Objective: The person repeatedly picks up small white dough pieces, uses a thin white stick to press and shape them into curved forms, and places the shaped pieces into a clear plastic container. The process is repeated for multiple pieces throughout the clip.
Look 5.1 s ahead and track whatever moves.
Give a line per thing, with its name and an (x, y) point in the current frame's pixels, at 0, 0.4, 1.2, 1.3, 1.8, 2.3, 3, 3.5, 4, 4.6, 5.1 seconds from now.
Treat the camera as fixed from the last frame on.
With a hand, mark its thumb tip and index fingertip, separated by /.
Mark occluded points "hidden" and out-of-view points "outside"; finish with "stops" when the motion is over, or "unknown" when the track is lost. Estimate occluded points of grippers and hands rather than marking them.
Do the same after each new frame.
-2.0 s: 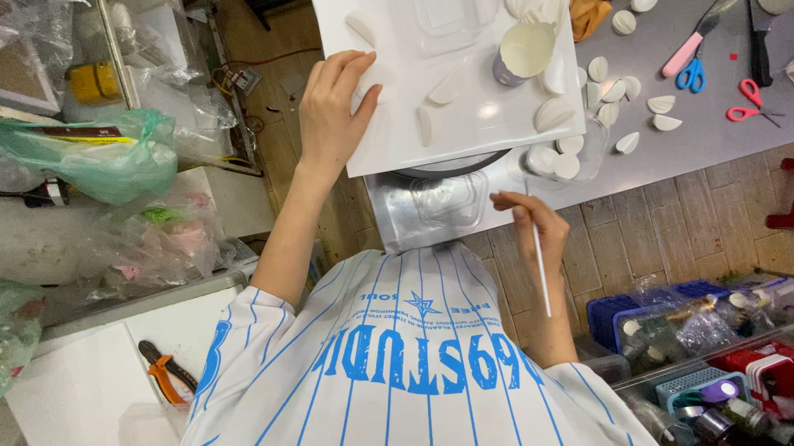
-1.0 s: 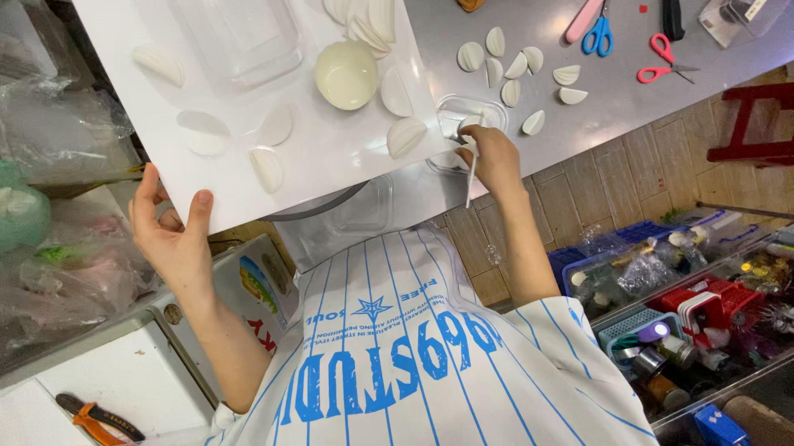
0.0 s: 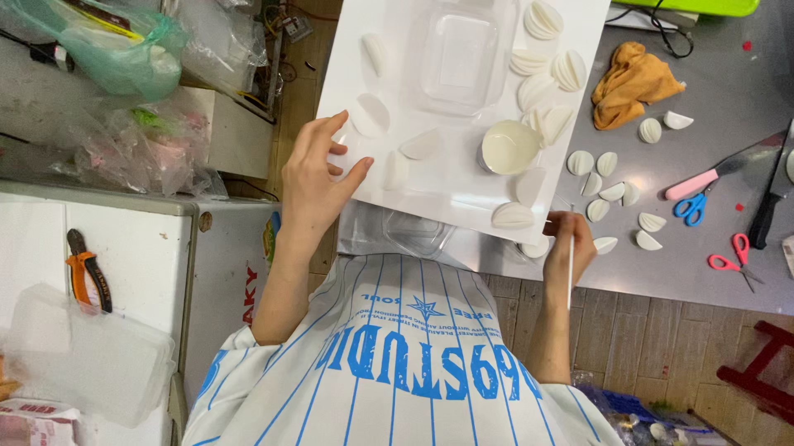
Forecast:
thin white stick: (571, 256) (495, 285) (492, 266) (493, 264) (490, 254) (506, 223) (501, 210) (499, 218) (489, 199) (485, 219) (495, 227)
square white board: (465, 89) (456, 85) (453, 88) (449, 87) (449, 84) stops
white half-round petal stack: (396, 170) (396, 170) (396, 170) (396, 170) (396, 170) (396, 170) (460, 167) (461, 170) (456, 172) (446, 196) (451, 202)
left hand: (371, 162)/(346, 112) (382, 127)/(365, 70) (383, 132)/(388, 122) (375, 138)/(389, 126) (395, 176)/(408, 148) (432, 156)/(471, 125) (438, 169)/(473, 130) (426, 165)/(451, 118) (374, 104)/(346, 49) (444, 210)/(464, 172) (440, 202)/(470, 186)
right hand: (563, 212)/(553, 214) (477, 241)/(480, 238) (468, 240)/(464, 219) (468, 238)/(464, 218) (465, 214)/(465, 203) (474, 190)/(487, 170) (460, 180)/(480, 149) (456, 201)/(475, 164) (446, 206)/(446, 148) (423, 223)/(468, 154) (432, 245)/(470, 169)

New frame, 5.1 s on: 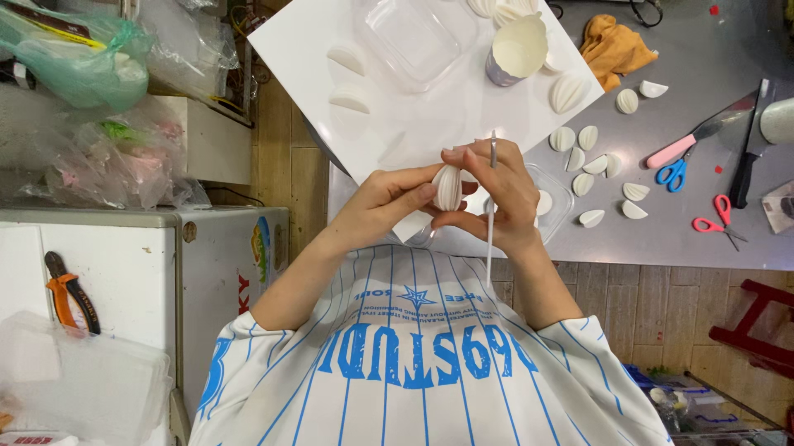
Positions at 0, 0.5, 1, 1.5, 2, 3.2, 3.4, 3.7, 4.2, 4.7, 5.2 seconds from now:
thin white stick: (491, 209) (504, 209) (524, 221) (517, 238) (514, 225) (660, 163) (649, 218) (522, 234) (636, 254) (668, 236) (542, 243)
white half-round petal stack: (346, 61) (346, 61) (346, 61) (346, 61) (346, 61) (346, 61) (346, 61) (346, 61) (346, 61) (397, 59) (518, 200)
white half-round petal stack: (349, 103) (349, 103) (349, 103) (349, 103) (349, 103) (357, 112) (366, 118) (455, 206) (640, 228) stops
white half-round petal stack: (447, 187) (454, 166) (485, 205) (490, 204) (496, 206) hidden hidden hidden hidden hidden hidden
left hand: (434, 189)/(461, 171) (453, 189)/(453, 143) (458, 240)/(469, 184) (450, 217)/(462, 181) (453, 220)/(464, 184) (380, 124)/(335, 63) (391, 140)/(354, 72) (451, 242)/(454, 188) (372, 108)/(333, 36) (390, 76)/(357, 3) (470, 244)/(478, 183)
right hand: (429, 233)/(463, 152) (449, 190)/(462, 151) (465, 216)/(453, 187) (448, 230)/(438, 204) (457, 217)/(441, 188) (652, 124)/(673, 106) (662, 160)/(656, 136) (468, 239)/(464, 164) (644, 218)/(664, 223) (676, 198)/(703, 195) (487, 229)/(482, 179)

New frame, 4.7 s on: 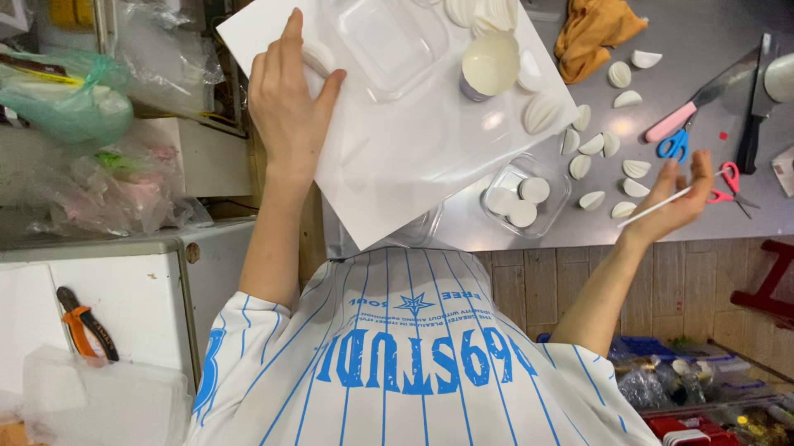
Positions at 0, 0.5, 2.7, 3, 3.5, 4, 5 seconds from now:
thin white stick: (667, 199) (516, 228) (613, 33) (548, 102) (563, 70) (572, 114) (585, 177)
square white board: (397, 72) (397, 72) (403, 77) (404, 71) (416, 70) (416, 66) (414, 56)
white half-round petal stack: (316, 64) (443, 201) hidden hidden hidden hidden hidden
white half-round petal stack: hidden (540, 25) (540, 25) (540, 25) (540, 25) (590, 39) hidden
left hand: (347, 75)/(295, 7) (442, 238)/(436, 177) (441, 226)/(453, 203) (444, 221)/(457, 196) (443, 219)/(454, 196) (452, 216)/(462, 196) (454, 237)/(465, 220)
right hand: (672, 158)/(701, 151) (457, 221)/(450, 168) outside (527, 82)/(544, 51) (556, 49)/(568, 43) (523, 143)/(536, 66) (542, 181)/(556, 130)

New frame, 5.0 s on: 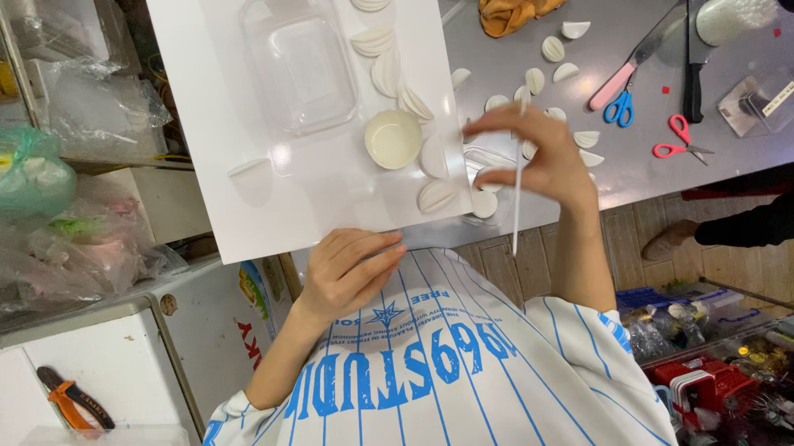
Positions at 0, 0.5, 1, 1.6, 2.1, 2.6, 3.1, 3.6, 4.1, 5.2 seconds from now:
thin white stick: (519, 173) (471, 236) (471, 268) (458, 268) (531, 226) (551, 188) (455, 220) (504, 260) (465, 291) (558, 69)
square white board: (308, 97) (312, 115) (312, 115) (312, 115) (312, 115) (312, 115) (312, 115) (312, 115) (312, 115) (311, 122)
white half-round petal stack: (437, 196) (446, 211) (437, 240) (429, 242) (511, 192) (552, 179) (543, 190) stops
white half-round petal stack: (434, 156) (434, 156) (434, 156) (434, 156) (434, 156) (434, 156) (424, 201) (449, 251) (427, 285) hidden
left hand: (398, 262)/(399, 247) (424, 229)/(430, 199) (431, 256)/(431, 208) (434, 265)/(416, 247) (418, 268)/(406, 240) (374, 245)/(371, 235) (377, 246)/(374, 246) (417, 283)/(400, 275) (412, 301)/(407, 302) (328, 251)/(315, 243)
right hand: (480, 185)/(481, 133) (433, 229)/(460, 190) (429, 263)/(457, 218) (420, 257)/(435, 222) (481, 213)/(535, 169) (531, 195)/(551, 150) (417, 232)/(441, 177) (482, 262)/(422, 215) (441, 321)/(396, 251) (536, 53)/(553, 24)

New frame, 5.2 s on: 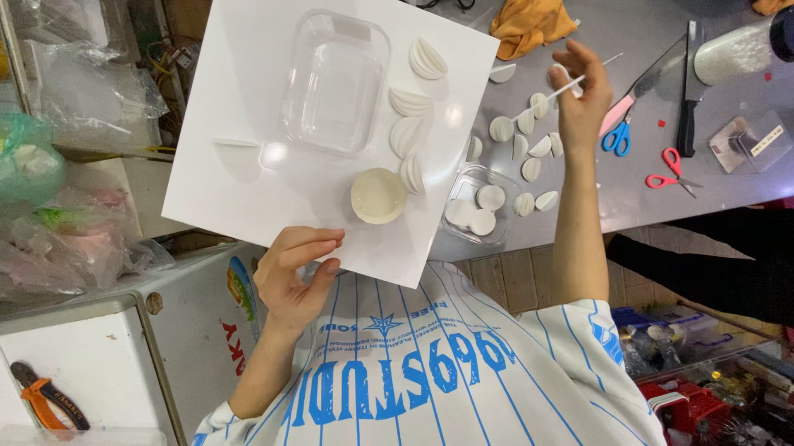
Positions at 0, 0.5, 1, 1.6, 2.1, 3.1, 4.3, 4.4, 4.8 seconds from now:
thin white stick: (568, 87) (505, 69) (518, 80) (444, 165) (504, 127) (495, 61) (441, 102) (454, 88) (598, 95)
paper cup: (377, 196) (377, 196) (377, 196) (341, 198) (319, 213) stops
white half-round petal stack: (412, 173) (412, 173) (412, 173) (410, 171) (523, 114) hidden hidden hidden hidden
white half-round petal stack: (408, 102) (408, 102) (408, 102) (408, 102) (408, 102) (408, 102) (413, 104) (424, 95) (591, 89)
white half-round petal stack: (428, 58) (428, 58) (428, 58) (428, 58) (428, 58) (476, 37) hidden hidden hidden
left hand: (339, 252)/(328, 244) (314, 263)/(302, 256) (345, 244)/(327, 228) (369, 207)/(316, 143) (329, 238)/(263, 198) (297, 264)/(245, 251) (302, 266)/(255, 260) (303, 267)/(259, 259) (411, 300)/(413, 291)
right hand: (548, 70)/(566, 44) (494, 70)/(501, 52) (508, 68)/(516, 48) (413, 196)/(440, 163) (488, 124)/(518, 109) (476, 69)/(509, 32) (435, 129)/(400, 93) (438, 116)/(417, 72) (577, 87)/(604, 64)

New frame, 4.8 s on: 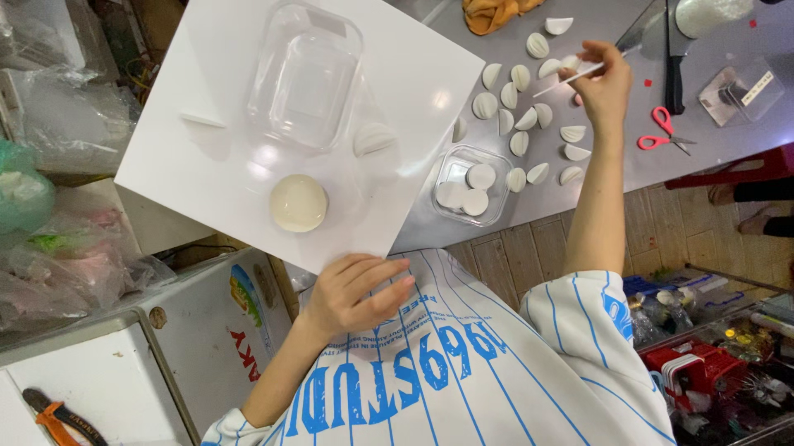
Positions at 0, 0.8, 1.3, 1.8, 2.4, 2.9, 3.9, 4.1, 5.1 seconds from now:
thin white stick: (581, 74) (403, 140) (531, 127) (600, 136) (417, 175) (427, 109) (433, 200) (367, 218) (416, 241)
square white board: (300, 119) (310, 115) (296, 100) stops
paper cup: (299, 203) (299, 203) (299, 203) (299, 203) (299, 203) (349, 112) (253, 29) stops
thin white half-round petal: (203, 123) (203, 123) (203, 123) (203, 123) (203, 123) (203, 123) hidden hidden (311, 252)
white half-round petal stack: (373, 139) (368, 125) (535, 100) hidden hidden hidden hidden hidden hidden
left hand: (408, 288)/(407, 278) (418, 300)/(413, 280) (403, 303)/(397, 283) (381, 304)/(373, 293) (217, 355)/(162, 357) (205, 321)/(144, 314) (239, 200)/(238, 181) (243, 194)/(236, 169) (325, 272)/(298, 249)
right hand: (559, 68)/(584, 42) (364, 161)/(393, 96) (514, 112)/(556, 70) (598, 108)/(615, 94) (385, 204)/(395, 101) (391, 131)/(411, 32) (398, 178)/(395, 129) (338, 218)/(321, 185) (354, 217)/(358, 214)

